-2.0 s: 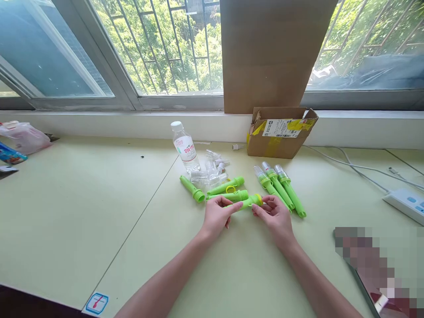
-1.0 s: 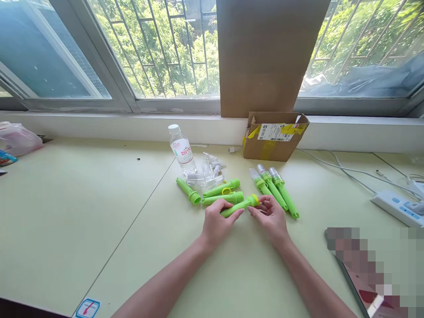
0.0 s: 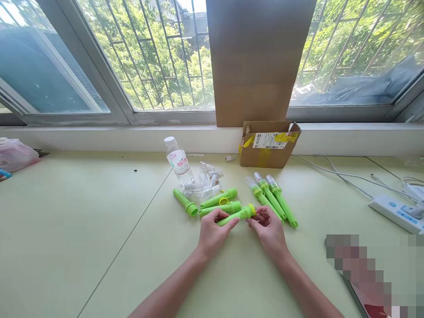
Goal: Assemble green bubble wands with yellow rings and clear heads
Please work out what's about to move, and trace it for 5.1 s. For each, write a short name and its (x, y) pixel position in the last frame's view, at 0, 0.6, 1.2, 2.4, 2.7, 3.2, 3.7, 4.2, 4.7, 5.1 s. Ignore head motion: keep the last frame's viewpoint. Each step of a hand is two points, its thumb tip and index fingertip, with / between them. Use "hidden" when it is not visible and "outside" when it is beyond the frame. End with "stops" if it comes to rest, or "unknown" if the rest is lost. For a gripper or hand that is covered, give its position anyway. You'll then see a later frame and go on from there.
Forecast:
left hand: (238, 218)/(229, 223) (238, 218)/(229, 224) (239, 218)/(229, 224) (240, 220)/(232, 219) (239, 218)/(233, 219) (241, 223)/(232, 218) (239, 218)/(233, 217) (240, 220)/(234, 216) (240, 220)/(231, 218) (237, 216)/(229, 221)

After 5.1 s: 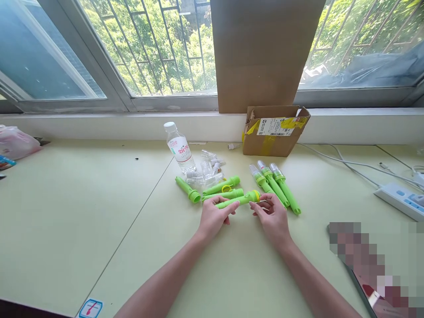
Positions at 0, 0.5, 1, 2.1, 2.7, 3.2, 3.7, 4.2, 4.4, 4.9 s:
left hand: (240, 203)/(231, 208) (242, 212)/(235, 207) (240, 204)/(230, 205) (239, 201)/(234, 203) (242, 207)/(234, 201) (243, 207)/(233, 202) (240, 202)/(231, 202) (243, 207)/(232, 199) (243, 207)/(235, 203) (238, 201)/(232, 205)

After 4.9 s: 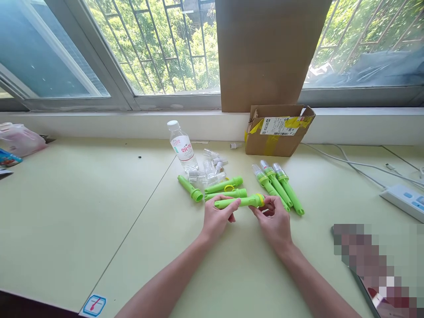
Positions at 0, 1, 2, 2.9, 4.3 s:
left hand: (241, 200)/(235, 204) (244, 203)/(237, 205) (240, 199)/(225, 204) (243, 202)/(234, 199) (245, 204)/(237, 201)

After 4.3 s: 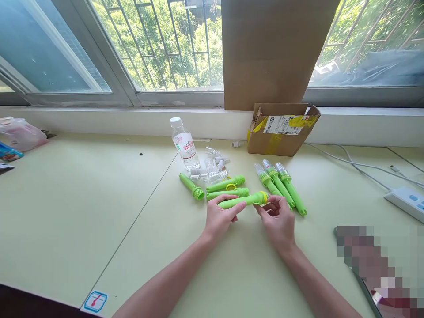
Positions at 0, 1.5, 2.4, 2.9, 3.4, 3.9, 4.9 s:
left hand: (247, 204)/(239, 201) (247, 207)/(235, 205) (247, 203)/(233, 207) (245, 201)/(233, 202) (243, 199)/(231, 204) (245, 203)/(233, 201) (248, 207)/(238, 201)

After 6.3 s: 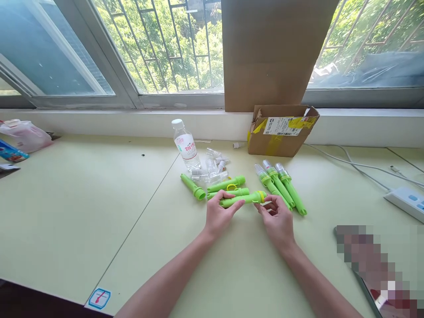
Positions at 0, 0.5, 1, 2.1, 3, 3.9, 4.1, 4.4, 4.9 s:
left hand: (243, 202)/(234, 201) (244, 201)/(234, 202) (243, 198)/(232, 203) (246, 204)/(231, 205) (245, 201)/(233, 204) (244, 200)/(232, 206) (249, 209)/(236, 205) (248, 207)/(236, 208) (247, 203)/(240, 206)

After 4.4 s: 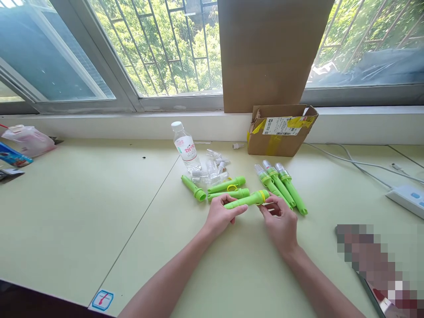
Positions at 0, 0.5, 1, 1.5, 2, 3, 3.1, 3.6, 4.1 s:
left hand: (248, 207)/(237, 209) (247, 204)/(241, 207) (249, 208)/(239, 202) (245, 202)/(236, 206) (247, 206)/(239, 202) stops

